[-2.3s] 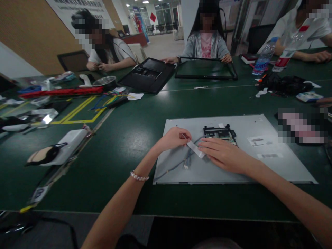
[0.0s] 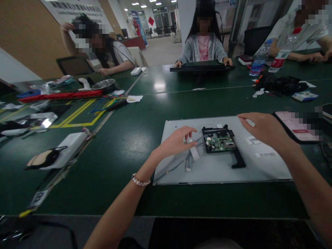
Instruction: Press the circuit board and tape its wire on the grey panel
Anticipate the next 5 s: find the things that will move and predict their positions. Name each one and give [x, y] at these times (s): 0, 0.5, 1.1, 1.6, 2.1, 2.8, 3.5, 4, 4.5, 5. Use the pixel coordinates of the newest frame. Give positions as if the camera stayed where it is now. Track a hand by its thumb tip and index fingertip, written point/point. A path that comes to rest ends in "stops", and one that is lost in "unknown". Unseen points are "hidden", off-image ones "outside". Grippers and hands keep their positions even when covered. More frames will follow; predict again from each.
grey metal display panel: [225, 151] [225, 151] [214, 148] [190, 147] [179, 147] [177, 147] [163, 147] [152, 145] [144, 143] [143, 143]
green circuit board in black bracket with wire: [219, 141] [219, 141] [219, 141] [219, 141] [219, 141] [219, 141] [219, 141] [219, 141] [219, 141] [135, 134]
left hand: [195, 143]/[197, 134] [182, 132]/[181, 125] [174, 130]/[171, 123] [159, 125]/[156, 122] [149, 123]/[151, 121] [149, 119]/[147, 116] [192, 141]/[189, 132] [187, 138]/[180, 130] [176, 134]/[172, 129] [150, 132]/[141, 130]

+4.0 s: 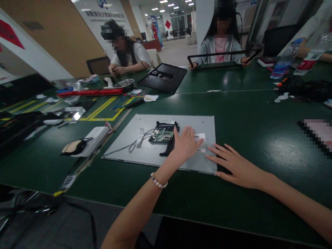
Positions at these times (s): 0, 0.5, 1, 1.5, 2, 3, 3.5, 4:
grey metal display panel: [167, 142] [160, 140] stops
green circuit board in black bracket with wire: [163, 135] [163, 135] [156, 131] [152, 122] [152, 118] stops
long white tape strip: [140, 138] [140, 138] [140, 138] [140, 138] [140, 138] [137, 112] hidden hidden
small white tape piece: [172, 122] [172, 122] [172, 122] hidden hidden hidden [157, 107] [158, 104]
left hand: [203, 138]/[195, 129] [192, 133]/[187, 128] [166, 129]/[157, 127] [159, 119]/[151, 119] [151, 114]/[146, 116] [128, 117]/[130, 115] [152, 109]/[156, 106] [156, 106]/[157, 107]
right hand: [218, 176]/[207, 158] [205, 177]/[194, 156] [202, 174]/[193, 155] unknown

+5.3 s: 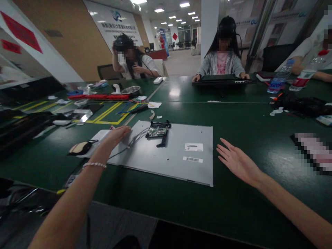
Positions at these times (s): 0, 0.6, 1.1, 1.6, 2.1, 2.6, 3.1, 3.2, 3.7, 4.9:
grey metal display panel: [169, 151] [184, 158] [207, 162] [227, 165] [241, 173] stops
green circuit board in black bracket with wire: [158, 131] [158, 131] [158, 131] [158, 131] [158, 131] [158, 131] [219, 144] [219, 143] [230, 153] [228, 156]
left hand: [129, 128]/[131, 128] [132, 135]/[138, 131] unknown
right hand: [231, 148]/[223, 137] [257, 152]/[249, 142] [298, 158]/[281, 147] [318, 152]/[300, 141] [298, 156]/[297, 145] [263, 157]/[261, 140] [228, 153]/[219, 126] [227, 153]/[219, 127] [241, 161]/[236, 135] [241, 149]/[238, 135]

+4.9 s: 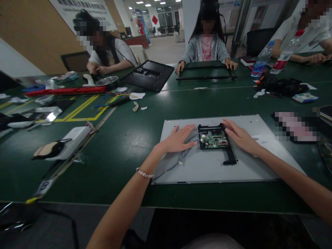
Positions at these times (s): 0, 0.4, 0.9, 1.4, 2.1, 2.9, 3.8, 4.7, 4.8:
long white tape strip: [135, 107] [135, 107] [135, 107] [135, 107] [135, 107] [133, 106] [137, 104] [132, 115] [132, 117]
small white tape piece: [144, 108] [144, 108] [144, 108] [144, 108] [144, 108] [144, 108] [144, 108] [150, 110] [153, 110]
right hand: [226, 131]/[222, 119] [223, 140]/[220, 122] [225, 142]/[221, 124] [234, 137]/[226, 126] [233, 139]/[226, 128] stops

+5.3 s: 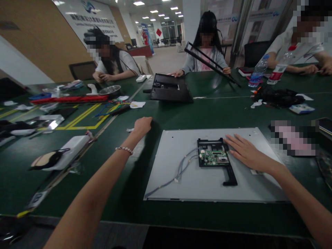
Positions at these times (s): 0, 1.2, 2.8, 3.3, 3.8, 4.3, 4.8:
long white tape strip: [130, 130] [130, 130] [130, 130] [135, 130] [142, 122] [187, 155] [186, 167]
small white tape piece: [151, 120] [213, 132] [215, 140] stops
left hand: [148, 124]/[151, 122] [208, 136]/[209, 137] unknown

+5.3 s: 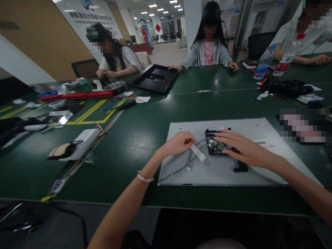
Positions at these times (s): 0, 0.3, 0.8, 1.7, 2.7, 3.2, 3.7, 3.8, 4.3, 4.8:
grey metal display panel: [229, 153] [229, 153] [229, 153] [229, 153] [229, 153] [229, 153] [229, 153] [229, 153] [226, 152] [213, 149]
left hand: [191, 143]/[195, 146] [192, 145]/[196, 147] [192, 147]/[196, 149] [193, 148]/[198, 150] [199, 153]/[197, 148] [199, 143]/[199, 138] [188, 131]/[186, 124] [188, 132]/[186, 124] [184, 133]/[183, 126] [173, 130]/[172, 125]
right hand: [226, 152]/[214, 140] [211, 166]/[199, 159] [209, 164]/[199, 162] [208, 168]/[199, 165] [214, 167]/[206, 167] [242, 128]/[237, 125] unknown

